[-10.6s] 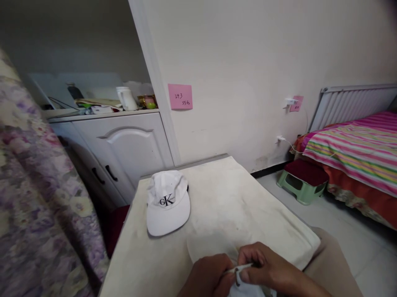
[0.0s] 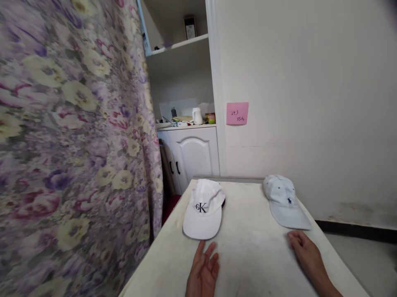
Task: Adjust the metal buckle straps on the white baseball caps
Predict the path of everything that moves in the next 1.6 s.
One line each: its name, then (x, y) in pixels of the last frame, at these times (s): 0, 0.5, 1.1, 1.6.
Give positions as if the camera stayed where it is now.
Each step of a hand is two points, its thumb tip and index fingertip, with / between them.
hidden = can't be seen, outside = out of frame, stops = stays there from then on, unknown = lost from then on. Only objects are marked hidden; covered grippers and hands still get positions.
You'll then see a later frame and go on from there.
left hand: (208, 256)/(202, 241) (208, 254)/(201, 241) (201, 246)/(200, 237) (198, 223)/(197, 216)

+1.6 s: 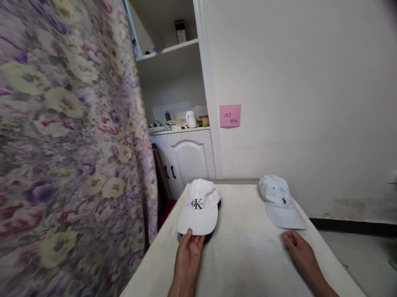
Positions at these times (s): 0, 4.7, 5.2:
white cap with black CK logo: (199, 206) (233, 296) outside
left hand: (193, 230)/(191, 222) (214, 271)/(211, 284) unknown

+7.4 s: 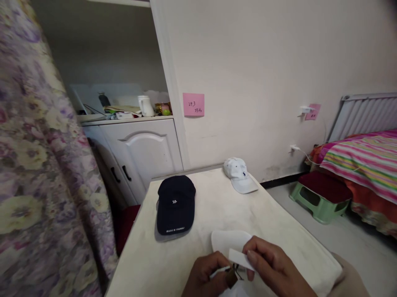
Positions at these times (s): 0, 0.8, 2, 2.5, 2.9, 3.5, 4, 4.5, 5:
right hand: (244, 253)/(248, 271) (241, 267)/(243, 287) (238, 277)/(237, 292) (244, 285)/outside (245, 286)/(242, 296) (248, 280)/(248, 283) (249, 285)/(249, 289) (245, 284)/(250, 294) (246, 289)/outside

